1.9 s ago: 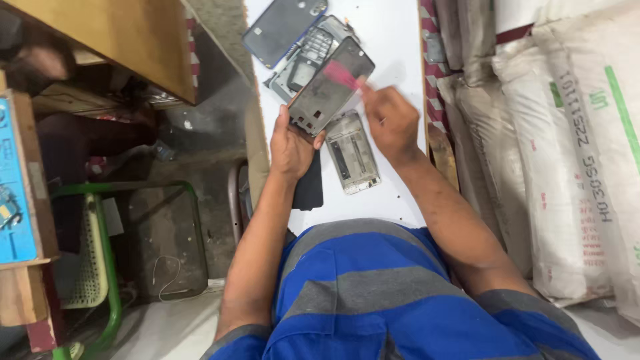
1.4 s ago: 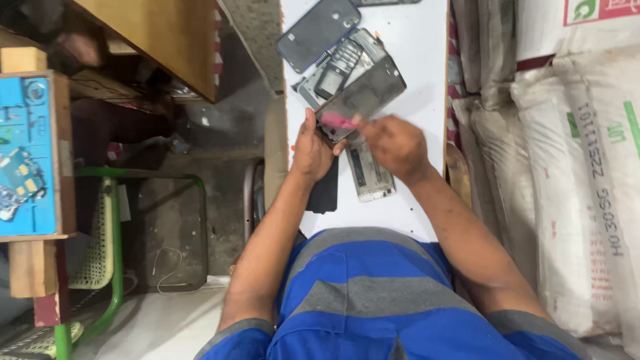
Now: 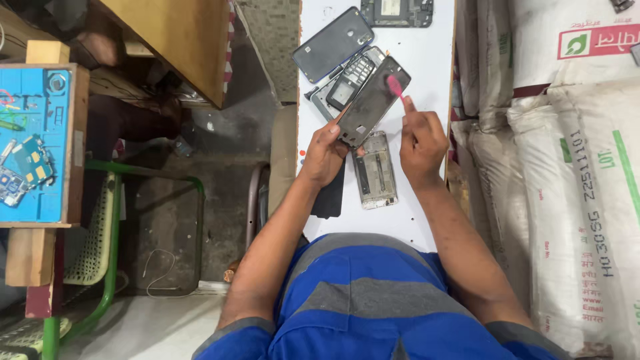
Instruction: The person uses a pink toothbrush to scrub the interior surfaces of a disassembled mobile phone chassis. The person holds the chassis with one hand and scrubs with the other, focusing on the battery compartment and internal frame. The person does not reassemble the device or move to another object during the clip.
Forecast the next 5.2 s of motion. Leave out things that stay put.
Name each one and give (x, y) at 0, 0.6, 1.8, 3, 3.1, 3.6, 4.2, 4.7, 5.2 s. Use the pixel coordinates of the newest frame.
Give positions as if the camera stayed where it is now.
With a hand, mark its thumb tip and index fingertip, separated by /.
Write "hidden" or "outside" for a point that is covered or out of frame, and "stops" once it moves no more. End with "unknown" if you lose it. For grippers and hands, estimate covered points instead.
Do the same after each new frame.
pink toothbrush: (400, 93) (385, 105) (366, 120) (384, 111) (412, 87) (397, 104) (403, 98) (408, 96) (416, 88)
left hand: (336, 127)/(360, 107) (336, 125)/(360, 108) (332, 124)/(357, 112) (342, 126)/(364, 105) (348, 131)/(366, 106) (363, 148)/(374, 106) (364, 149)/(373, 106) stops
right hand: (404, 122)/(399, 107) (396, 123)/(391, 111) (395, 132)/(385, 121) (400, 125)/(398, 128) (414, 115)/(411, 114) (407, 122)/(405, 104) (410, 121)/(409, 100) (411, 120)/(411, 99) (416, 119)/(419, 97)

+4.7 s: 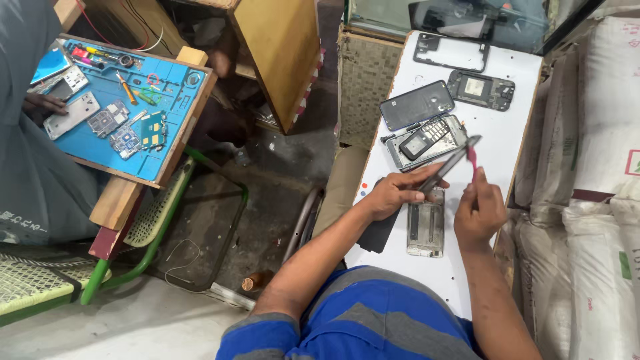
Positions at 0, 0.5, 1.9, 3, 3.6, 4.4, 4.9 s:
pink toothbrush: (474, 163) (482, 159) (467, 162) (474, 159) (487, 161) (471, 165) (453, 174)
left hand: (422, 198)/(439, 165) (423, 200)/(441, 168) (421, 194)/(439, 165) (423, 194)/(441, 164) (422, 191)/(443, 167) (420, 185)/(442, 166) (414, 179)/(440, 163)
right hand: (472, 184)/(477, 166) (476, 185)/(485, 166) (468, 185)/(475, 168) (469, 185)/(476, 167) (478, 186)/(487, 168) (472, 184)/(477, 169) (459, 189)/(459, 185)

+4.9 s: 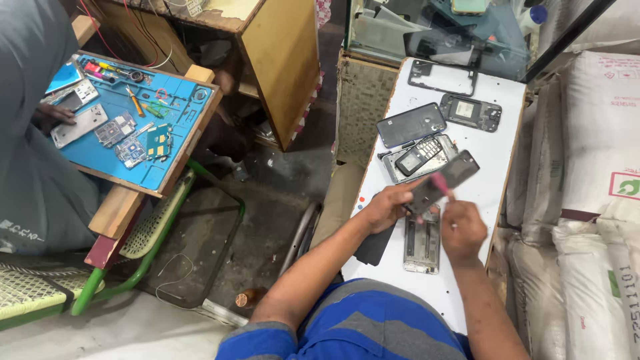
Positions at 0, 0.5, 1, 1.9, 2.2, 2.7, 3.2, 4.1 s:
dark gray phone chassis: (442, 182) (435, 187) (433, 187) (431, 186) (427, 181) (429, 175) stops
pink toothbrush: (445, 189) (447, 187) (425, 196) (456, 183) (450, 183) (416, 194) (452, 181) (417, 192)
left hand: (409, 193)/(433, 180) (396, 179)/(424, 192) (393, 180)/(421, 194) (392, 177)/(419, 192) (375, 172)/(416, 185) (379, 175)/(415, 186) (384, 174)/(416, 188) (386, 174)/(414, 194)
right hand: (451, 204)/(451, 200) (446, 203)/(446, 207) (439, 206)/(440, 214) (447, 203)/(448, 199) (444, 205)/(445, 197) (436, 211)/(435, 206) (446, 202)/(445, 203) (435, 206)/(435, 210)

